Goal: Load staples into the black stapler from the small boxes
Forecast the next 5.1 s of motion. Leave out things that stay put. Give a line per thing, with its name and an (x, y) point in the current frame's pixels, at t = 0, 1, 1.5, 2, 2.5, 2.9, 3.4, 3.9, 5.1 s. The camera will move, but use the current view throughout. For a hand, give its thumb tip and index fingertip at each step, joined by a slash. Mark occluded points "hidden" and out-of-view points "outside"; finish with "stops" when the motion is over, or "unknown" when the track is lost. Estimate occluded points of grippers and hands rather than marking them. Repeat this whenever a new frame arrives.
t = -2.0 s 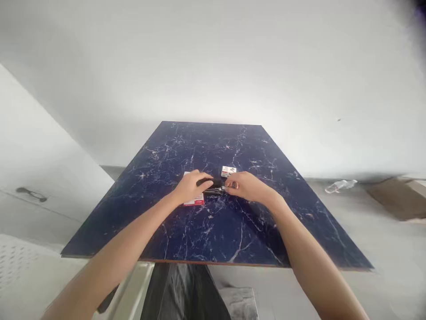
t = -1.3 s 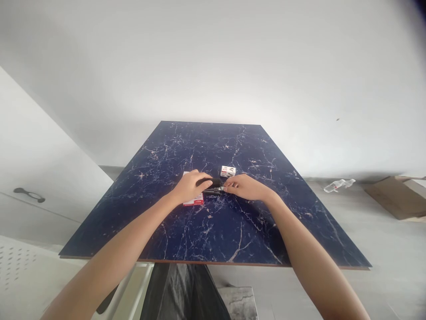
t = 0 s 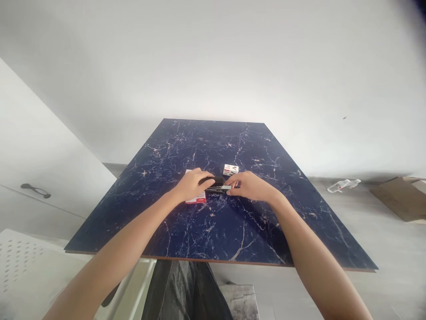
left hand: (213, 180)/(214, 179) (214, 180)/(214, 178) (213, 180)/(214, 179) (213, 180)/(214, 179) (196, 190)/(195, 185) (197, 191)/(197, 186) (197, 190)/(195, 188) (199, 191)/(196, 189) (207, 190)/(209, 181)
right hand: (228, 191)/(225, 188) (227, 188)/(225, 188) (228, 188)/(226, 187) (228, 191)/(225, 187) (239, 188)/(232, 185) (233, 188)/(230, 185) (229, 187)/(232, 188) (226, 185)/(229, 186) (236, 169)/(239, 173)

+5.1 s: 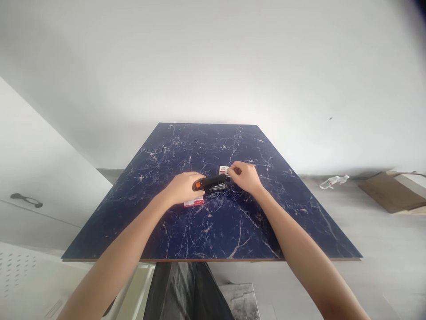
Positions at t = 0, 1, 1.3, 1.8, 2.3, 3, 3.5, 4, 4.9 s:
black stapler with orange button: (212, 183) (222, 187) stops
red and white staple box: (194, 203) (200, 206) (210, 194) (209, 199) (209, 199) (209, 199) (213, 201) (212, 204) (218, 201)
red and white staple box: (194, 177) (194, 177) (194, 177) (199, 180) (210, 188) (209, 193) (212, 192) (211, 194) (216, 192)
white staple box with black picture: (224, 170) (233, 170) (236, 171) (233, 166) (228, 163) (210, 178) stops
left hand: (204, 193)/(205, 184) (198, 216)/(209, 200) (218, 203)/(221, 185) (200, 183)/(201, 172) (211, 204)/(213, 193) (213, 209)/(210, 189) (209, 204)/(213, 179) (202, 191)/(212, 180) (211, 199)/(215, 174)
right hand: (231, 171)/(234, 175) (230, 176)/(232, 163) (231, 177)/(236, 166) (231, 170)/(235, 164) (224, 168)/(231, 148) (222, 168)/(221, 169) (224, 179)/(231, 184) stops

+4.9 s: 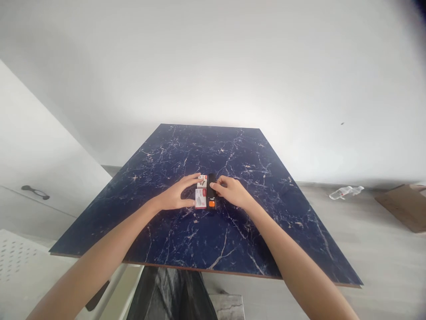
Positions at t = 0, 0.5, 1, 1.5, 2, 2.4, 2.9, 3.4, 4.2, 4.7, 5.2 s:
black stapler with orange button: (212, 191) (213, 191) (264, 174) (276, 169) (275, 169) (276, 171) (277, 175) (277, 175) (258, 170) (248, 167) (171, 167)
red and white staple box: (200, 206) (202, 205) (257, 187) hidden hidden hidden (266, 185) (266, 185) (248, 184) (238, 183) hidden
red and white staple box: (200, 196) (201, 196) (255, 180) (265, 176) (265, 176) (265, 177) (265, 178) (265, 178) (264, 173) (237, 176) (160, 179)
white staple box with black picture: (202, 181) (203, 179) (251, 168) (263, 165) (260, 167) (260, 167) (260, 167) (260, 167) (260, 167) (234, 166) (153, 169)
left hand: (198, 203)/(204, 178) (199, 211)/(203, 180) (257, 194)/(253, 168) (270, 191)/(264, 159) (215, 187)/(217, 175) (205, 185)/(208, 178) (203, 191)/(211, 185) (208, 191)/(212, 186) (208, 194)/(212, 185) (176, 168)/(178, 162) (146, 163)/(153, 164)
right hand: (213, 183)/(220, 190) (213, 186)/(219, 190) (264, 177)/(266, 176) (272, 171)/(276, 174) (260, 178)/(280, 162) (250, 170)/(260, 155) (206, 196)/(202, 180) (210, 193)/(204, 180) (260, 170)/(260, 163) (246, 173)/(247, 173) (167, 174)/(171, 174)

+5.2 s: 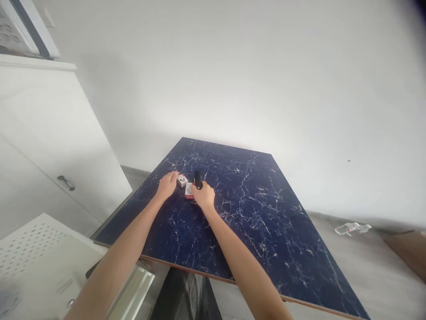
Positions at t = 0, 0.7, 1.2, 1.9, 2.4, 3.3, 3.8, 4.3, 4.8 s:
black stapler with orange button: (198, 180) (184, 174) (195, 181) (196, 182) (193, 183) (187, 179) (187, 184) (183, 186) (183, 186)
red and white staple box: (190, 190) (177, 191) (167, 191) (167, 191) (167, 191) (167, 191) (171, 190) (174, 190) (178, 173)
left hand: (176, 174)/(180, 175) (187, 177)/(183, 170) (192, 188)/(200, 182) (193, 188)/(202, 183) (187, 184)/(194, 174) (189, 181)/(188, 170) (179, 175)/(183, 169) (171, 190)/(172, 183) (179, 172)/(179, 160)
right hand: (194, 186)/(196, 187) (188, 167)/(183, 171) (199, 173)/(197, 173) (198, 173)/(197, 172) (196, 169)/(194, 178) (193, 171)/(189, 179) (194, 173)/(190, 180) (202, 170)/(194, 175) (193, 183)/(187, 173)

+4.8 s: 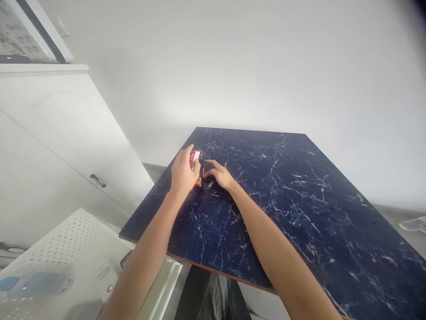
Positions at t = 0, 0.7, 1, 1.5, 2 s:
black stapler with orange button: (200, 176) (200, 176) (200, 176) (200, 169) (202, 167)
red and white staple box: (194, 158) (216, 180) (213, 180) (210, 177) (209, 171)
left hand: (196, 160)/(194, 146) (194, 165)/(188, 158) (195, 165)/(196, 158) (201, 175)/(203, 166) (197, 173)/(199, 160)
right hand: (212, 172)/(205, 162) (221, 165)/(217, 161) (218, 161)/(216, 165) (211, 176)/(205, 169) (217, 173)/(211, 165)

